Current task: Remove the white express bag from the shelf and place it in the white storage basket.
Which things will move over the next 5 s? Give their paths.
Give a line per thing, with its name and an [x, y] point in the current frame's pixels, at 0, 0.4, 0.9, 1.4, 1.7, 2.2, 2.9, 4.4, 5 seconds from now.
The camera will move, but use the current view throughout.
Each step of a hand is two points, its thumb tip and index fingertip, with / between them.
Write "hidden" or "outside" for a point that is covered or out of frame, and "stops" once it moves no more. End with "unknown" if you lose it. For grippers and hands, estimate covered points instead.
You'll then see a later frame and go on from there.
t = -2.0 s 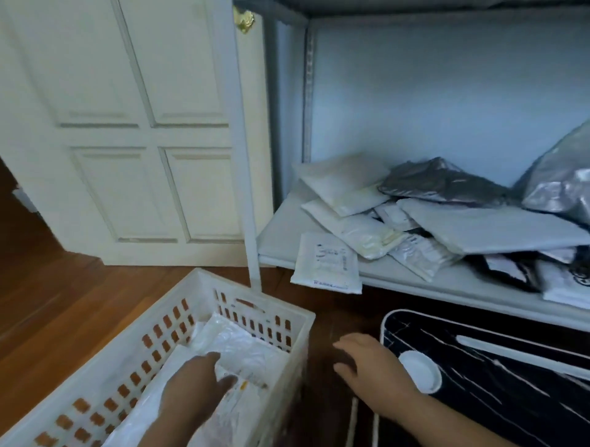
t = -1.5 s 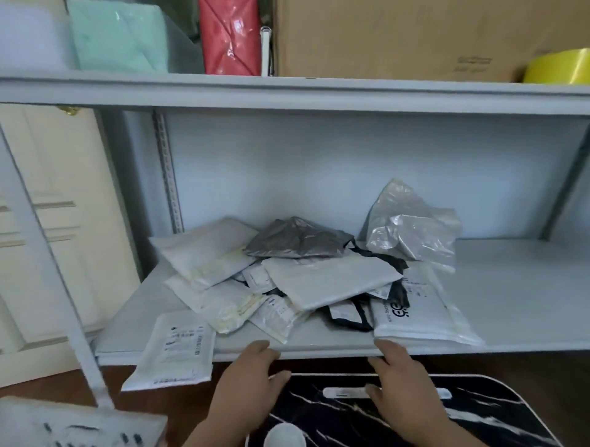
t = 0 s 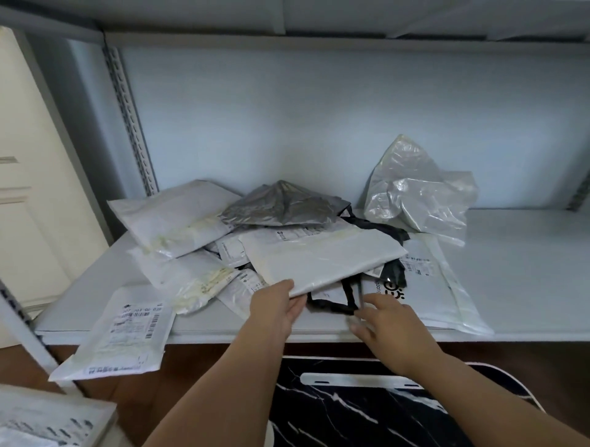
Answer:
white padded express bag: [321, 255] [307, 302] outside outside outside outside outside outside outside
left hand: [299, 282]/[293, 282] [250, 399]/[257, 357] outside/[189, 416] outside outside outside outside [285, 438]/[282, 400] outside
right hand: [348, 316]/[349, 305] [449, 300]/[415, 323] outside outside outside outside outside outside/[302, 409] outside/[383, 445]

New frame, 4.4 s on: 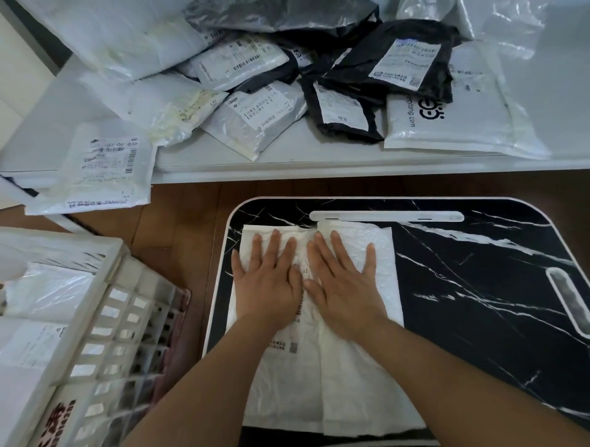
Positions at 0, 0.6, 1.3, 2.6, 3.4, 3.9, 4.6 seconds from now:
white padded express bag: [318, 330] [360, 352] [351, 328] [350, 337] [351, 351] [197, 372] outside
left hand: [295, 263]/[291, 233] [295, 322]/[292, 337] [335, 307]/[323, 273] [349, 368]/[328, 303] [286, 316]/[230, 298] [74, 326]/[112, 286] outside
right hand: [307, 276]/[312, 239] [393, 295]/[395, 264] [358, 284]/[360, 270] [349, 348]/[362, 281] [394, 317]/[428, 298] [309, 317]/[314, 301] outside

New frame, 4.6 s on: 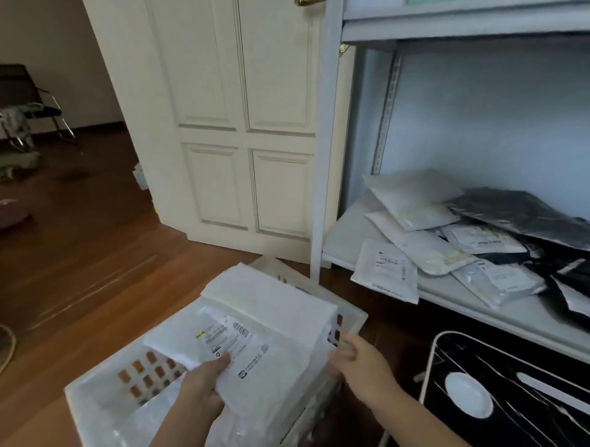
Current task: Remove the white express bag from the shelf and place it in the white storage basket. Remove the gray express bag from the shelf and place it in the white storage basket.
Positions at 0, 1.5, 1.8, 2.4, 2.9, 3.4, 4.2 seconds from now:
white padded express bag: [254, 336] [264, 344] stops
gray express bag: [521, 214] [521, 214] [521, 214] [521, 214] [512, 214] outside outside
left hand: [233, 361]/[232, 357] [311, 307]/[304, 302] [336, 267]/[337, 275] [494, 251]/[486, 252] [511, 271]/[498, 257] [534, 233]/[484, 205] [486, 361]/[479, 362]
right hand: [328, 349]/[335, 334] [307, 347]/[318, 335] [406, 371]/[412, 343] outside [566, 262]/[564, 247] outside outside

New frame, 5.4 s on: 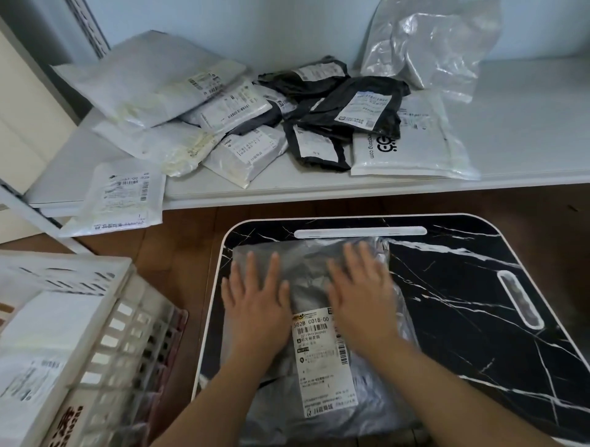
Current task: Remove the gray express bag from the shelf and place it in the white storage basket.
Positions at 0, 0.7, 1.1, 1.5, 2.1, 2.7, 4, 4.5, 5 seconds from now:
gray express bag: [313, 336] [318, 337] [319, 336] [318, 336] [317, 333] [321, 327] [316, 340] [317, 322] [320, 319]
left hand: [285, 280]/[274, 248] [304, 305]/[298, 276] [304, 306]/[297, 280] [303, 307]/[296, 278] [303, 308]/[297, 281] [304, 272]/[302, 244] [310, 363]/[296, 339] [302, 366]/[299, 327] [323, 401]/[298, 340]
right hand: [330, 277]/[332, 258] [310, 309]/[312, 279] [311, 306]/[310, 282] [312, 287]/[309, 268] [340, 269]/[354, 242] [315, 290]/[318, 261] [314, 383]/[320, 346] [306, 355]/[306, 314] [352, 389]/[359, 331]

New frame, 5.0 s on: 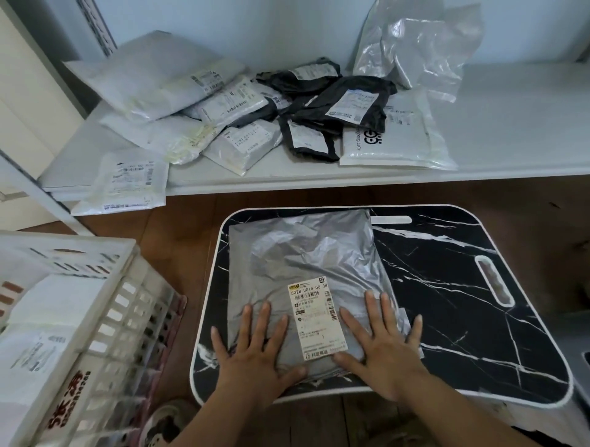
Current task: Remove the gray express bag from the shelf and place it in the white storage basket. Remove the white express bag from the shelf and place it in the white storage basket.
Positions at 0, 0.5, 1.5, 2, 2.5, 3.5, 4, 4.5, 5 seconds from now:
gray express bag: [309, 295] [303, 310] [184, 221] [89, 394] [38, 359] stops
left hand: [310, 364]/[289, 314] [260, 317]/[228, 323] outside outside outside [65, 298]/[28, 258] [258, 158]/[237, 130] [377, 107]/[361, 76] [402, 140]/[385, 136]
right hand: [336, 353]/[344, 305] [365, 312]/[382, 323] [200, 127]/[195, 171] outside/[17, 323] outside/[37, 384] [61, 256]/[102, 228] [339, 176]/[365, 200] [435, 93]/[438, 116] [458, 76]/[454, 88]

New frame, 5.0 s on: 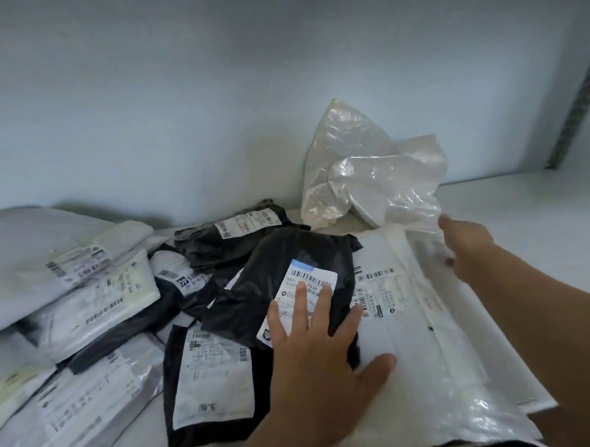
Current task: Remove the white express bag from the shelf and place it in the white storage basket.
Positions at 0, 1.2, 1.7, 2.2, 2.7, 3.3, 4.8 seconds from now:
glossy translucent white express bag: [373, 173] [340, 146] hidden hidden hidden hidden outside
left hand: [391, 352]/[359, 324] [390, 269]/[247, 150] unknown
right hand: [438, 217]/[435, 229] outside unknown

